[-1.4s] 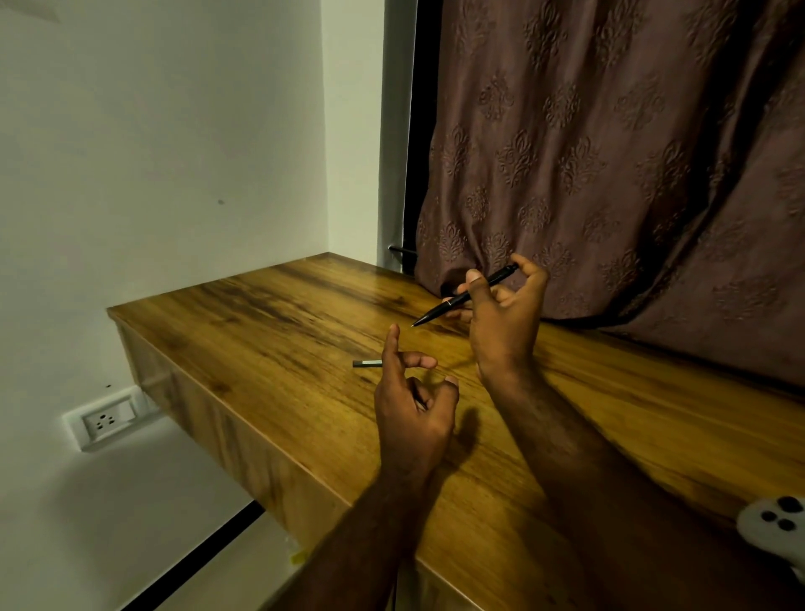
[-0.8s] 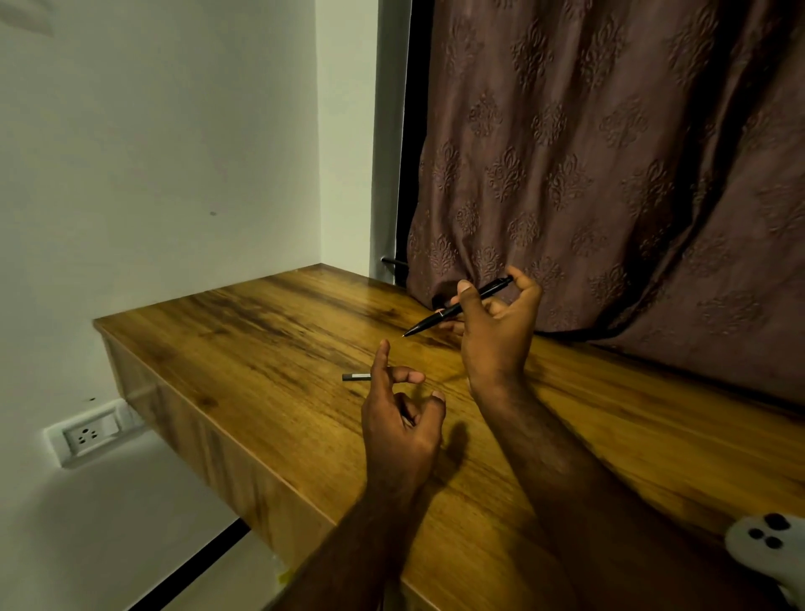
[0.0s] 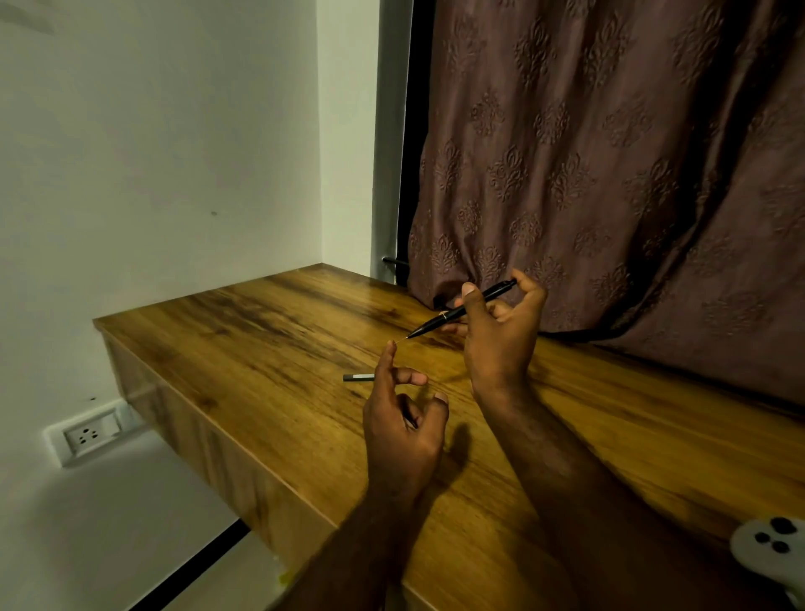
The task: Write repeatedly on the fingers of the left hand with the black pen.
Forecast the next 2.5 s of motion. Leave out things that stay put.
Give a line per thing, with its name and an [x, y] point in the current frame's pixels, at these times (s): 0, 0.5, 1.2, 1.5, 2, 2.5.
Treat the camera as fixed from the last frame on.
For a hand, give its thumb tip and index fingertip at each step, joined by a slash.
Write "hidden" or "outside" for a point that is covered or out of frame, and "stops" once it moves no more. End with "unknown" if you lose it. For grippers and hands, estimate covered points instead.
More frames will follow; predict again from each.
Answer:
black pen: [460, 310] [453, 315] [429, 356] [380, 361] [380, 392] [379, 393]
left hand: [443, 391]/[396, 334] [446, 393]/[397, 332] [381, 373]/[387, 379] [327, 370]/[333, 382] [326, 387]/[325, 393] [327, 392]/[327, 394]
right hand: [468, 286]/[509, 270] [461, 291]/[500, 274] [431, 337]/[475, 325] [417, 355]/[417, 359] [409, 392]/[410, 391] [409, 395]/[406, 393]

